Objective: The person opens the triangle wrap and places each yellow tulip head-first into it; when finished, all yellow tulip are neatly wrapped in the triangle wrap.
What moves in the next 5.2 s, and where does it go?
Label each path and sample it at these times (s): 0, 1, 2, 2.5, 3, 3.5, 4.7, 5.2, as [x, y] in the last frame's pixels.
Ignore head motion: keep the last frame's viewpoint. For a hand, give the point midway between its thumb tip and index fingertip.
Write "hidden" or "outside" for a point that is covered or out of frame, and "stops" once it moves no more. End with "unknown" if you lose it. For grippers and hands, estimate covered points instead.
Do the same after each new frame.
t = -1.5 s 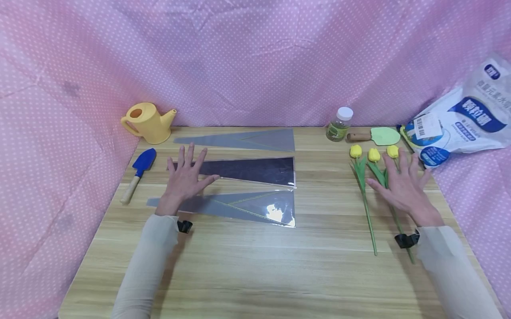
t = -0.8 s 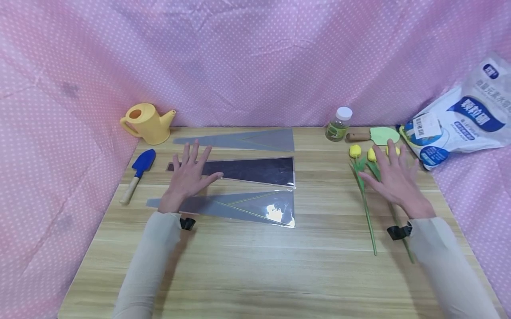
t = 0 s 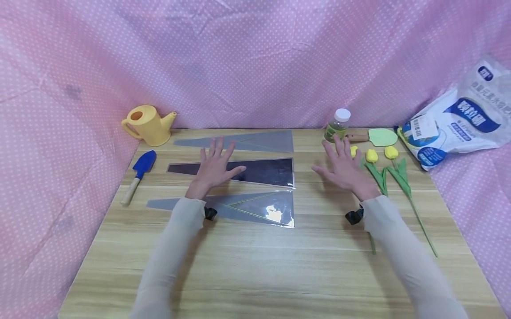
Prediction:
left hand: [236, 154] [258, 154] unknown
right hand: [319, 153] [297, 153] [297, 144] [294, 143] [289, 134] [294, 125] [289, 128] [288, 130]

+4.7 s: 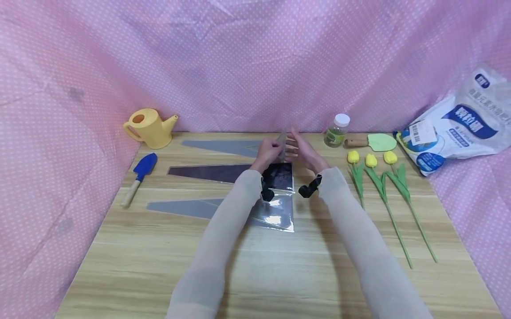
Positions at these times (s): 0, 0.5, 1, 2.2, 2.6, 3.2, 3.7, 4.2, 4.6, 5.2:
right hand: [289, 132] [288, 134] [286, 140] [291, 146] [295, 152] [295, 151] [308, 151] [344, 156] [361, 169] [364, 190]

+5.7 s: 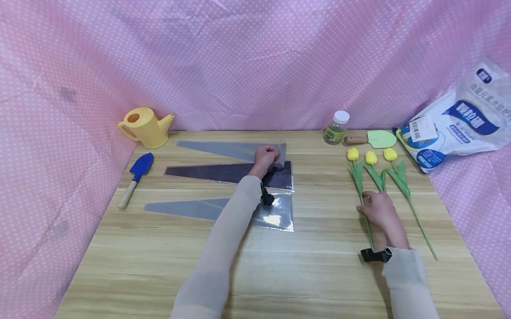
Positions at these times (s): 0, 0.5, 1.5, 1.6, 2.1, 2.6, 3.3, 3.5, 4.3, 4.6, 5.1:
yellow tulip with green stem: [362, 198] [360, 200] [356, 186] [356, 183] [355, 169] [354, 161] [350, 152] [348, 150] [346, 143] stops
right hand: [362, 202] [360, 203] [355, 189] [355, 187] [350, 172] [348, 163] [341, 152] [339, 150] [330, 138] [328, 137] [333, 137]

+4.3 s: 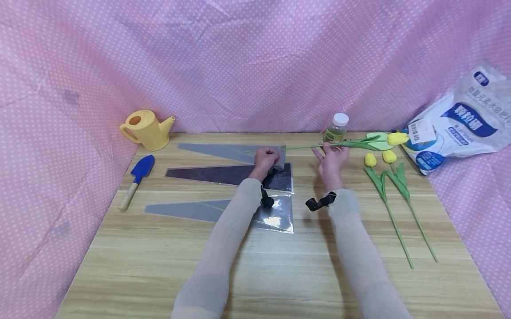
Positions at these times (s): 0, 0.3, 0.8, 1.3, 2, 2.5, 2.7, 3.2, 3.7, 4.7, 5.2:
yellow tulip with green stem: [345, 144] [343, 142] [346, 142] [343, 145] [329, 145] [326, 147] [322, 147] [310, 145] [307, 146] [296, 148] [292, 150]
left hand: [277, 156] [278, 156] [277, 155] [277, 151] [283, 152] [284, 151] stops
right hand: [330, 140] [327, 139] [333, 139] [330, 142] [322, 142] [322, 144] [318, 145] [315, 142] [315, 142] [305, 145] [313, 144]

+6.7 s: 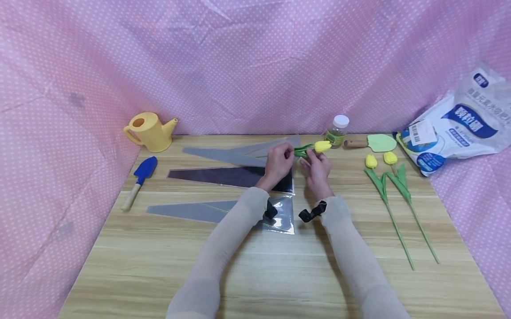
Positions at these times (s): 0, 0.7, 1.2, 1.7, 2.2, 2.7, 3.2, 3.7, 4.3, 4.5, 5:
gray triangular plastic flower wrap: [248, 154] [249, 157] [250, 157] [252, 157] [253, 158] [253, 158] [254, 158] stops
left hand: [292, 152] [297, 153] [296, 151] [279, 151] [272, 154] [271, 153] [273, 155] [276, 157] stops
right hand: [308, 149] [303, 149] [304, 150] [306, 150] [311, 149] [326, 148] [324, 153] [322, 155] stops

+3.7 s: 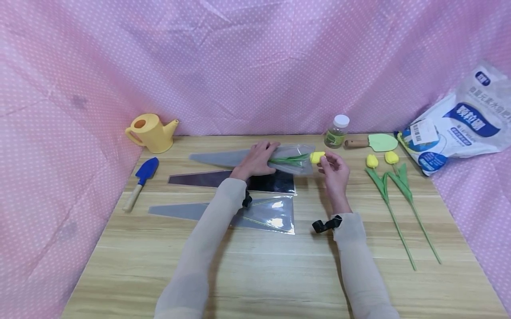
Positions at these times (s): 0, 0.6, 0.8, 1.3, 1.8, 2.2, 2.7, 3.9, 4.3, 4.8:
yellow tulip with green stem: [271, 160] [271, 161] [270, 160] [271, 161] [269, 160] [264, 159] [263, 158] [260, 158] [259, 158] [263, 159]
right hand: [322, 155] [322, 155] [321, 155] [322, 158] [319, 157] [316, 155] stops

